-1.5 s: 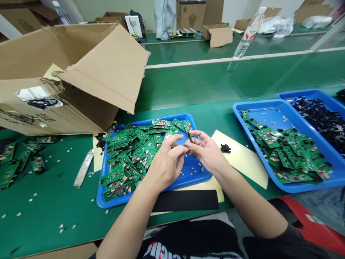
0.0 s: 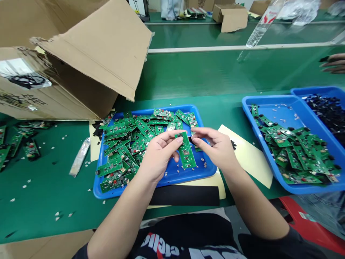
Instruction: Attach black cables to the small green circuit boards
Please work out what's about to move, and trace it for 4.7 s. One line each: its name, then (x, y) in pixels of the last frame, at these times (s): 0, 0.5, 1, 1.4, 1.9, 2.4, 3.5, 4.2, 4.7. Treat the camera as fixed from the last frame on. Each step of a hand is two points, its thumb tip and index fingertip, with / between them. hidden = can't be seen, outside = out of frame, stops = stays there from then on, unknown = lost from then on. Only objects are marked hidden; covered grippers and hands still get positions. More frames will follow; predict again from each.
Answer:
small green circuit board: (186, 150) (190, 152) (193, 155) (191, 157) (194, 162) (189, 159) (193, 147) (179, 147) (185, 142)
thin black cable strip: (192, 139) (206, 143) (203, 144) (202, 143) (199, 144) (214, 140) (208, 134) (197, 150) (194, 147)
left hand: (186, 139)/(186, 134) (188, 144)/(191, 135) (190, 145)/(195, 137) (190, 145)/(197, 141) (196, 150)/(202, 149) (190, 141)/(195, 143) (199, 155)/(197, 143) (191, 148)/(189, 142) (190, 151)/(190, 145)
right hand: (191, 141)/(190, 129) (199, 143)/(196, 145) (197, 143)/(193, 146) (199, 142)/(194, 141) (208, 144)/(210, 113) (240, 122)/(212, 121) (202, 144)/(205, 146) (212, 144)/(198, 137) (200, 152)/(200, 150)

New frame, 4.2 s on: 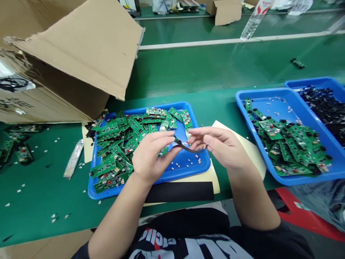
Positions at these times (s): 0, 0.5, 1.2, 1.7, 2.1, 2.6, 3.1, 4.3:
small green circuit board: (168, 146) (175, 141) (175, 138) (179, 137) (186, 145) (182, 165) (178, 191) (178, 219)
thin black cable strip: (187, 147) (184, 145) (184, 146) (184, 147) (188, 146) (188, 151) (181, 188) (186, 220)
left hand: (181, 146)/(178, 140) (181, 149)/(179, 143) (182, 150)/(179, 144) (185, 153)/(182, 148) (189, 157)/(190, 142) (179, 150)/(191, 143) (178, 183)/(184, 156) (175, 210)/(182, 173)
right hand: (201, 142)/(188, 135) (190, 150)/(190, 148) (189, 152)/(191, 149) (189, 149)/(190, 147) (193, 146)/(189, 146) (199, 153)/(198, 159) (189, 197)/(190, 205) (192, 214)/(193, 223)

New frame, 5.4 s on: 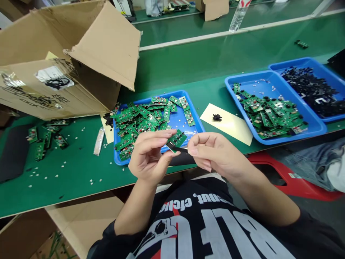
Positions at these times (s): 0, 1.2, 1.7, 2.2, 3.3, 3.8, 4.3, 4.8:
small green circuit board: (176, 140) (175, 145) (174, 148) (172, 151) (181, 133) (182, 142) stops
thin black cable strip: (179, 150) (176, 151) (176, 147) (175, 144) (184, 129) (184, 141) stops
left hand: (178, 151)/(167, 143) (178, 160)/(163, 148) unknown
right hand: (186, 150)/(192, 155) (186, 141)/(185, 149) (183, 137)/(180, 146) (182, 142)/(179, 149) (192, 148)/(177, 152) (184, 145)/(181, 138) (186, 148)/(186, 145) (185, 144)/(186, 146)

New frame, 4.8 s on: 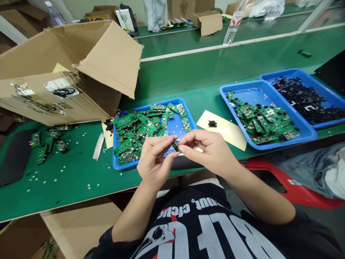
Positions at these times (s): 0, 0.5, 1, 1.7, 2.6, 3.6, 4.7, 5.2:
thin black cable strip: (175, 146) (172, 140) (171, 138) (172, 136) hidden hidden hidden hidden
left hand: (177, 152)/(173, 138) (173, 147)/(173, 133) (170, 144)/(170, 132) (173, 141)/(173, 130) (170, 140)/(171, 133) (191, 144)/(190, 135) (209, 127)/(211, 126) (208, 137)/(210, 130)
right hand: (179, 149)/(179, 150) (179, 142)/(176, 147) (177, 140)/(175, 139) (180, 137)/(177, 146) (193, 123)/(195, 124) (277, 113)/(292, 102) (213, 121)/(212, 124) (212, 122)/(217, 127)

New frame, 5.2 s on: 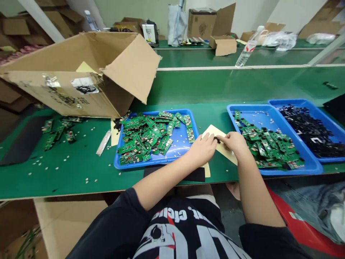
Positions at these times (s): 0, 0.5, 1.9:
left hand: (211, 151)/(215, 144) (152, 176)/(144, 171) (154, 187)/(152, 172)

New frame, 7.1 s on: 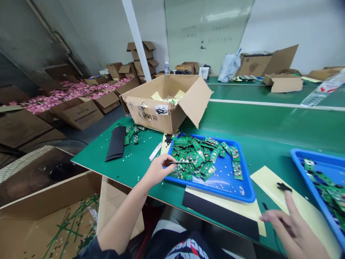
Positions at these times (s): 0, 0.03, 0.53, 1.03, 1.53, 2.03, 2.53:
small green circuit board: (180, 163) (177, 165) (216, 187) (228, 196) (229, 198) (224, 195) (220, 192)
thin black cable strip: (271, 223) (266, 218) (235, 194) (249, 193) (245, 190) hidden hidden
left hand: (175, 165)/(175, 165) (178, 167)/(178, 166) (229, 183)/(224, 181) (238, 188)/(238, 180) (237, 188)/(236, 181) (239, 200)/(248, 195) (223, 188)/(230, 190)
right hand: (270, 214)/(281, 193) (266, 212)/(271, 192) (248, 200)/(240, 201) (243, 191)/(238, 174) (239, 189)/(231, 176) unknown

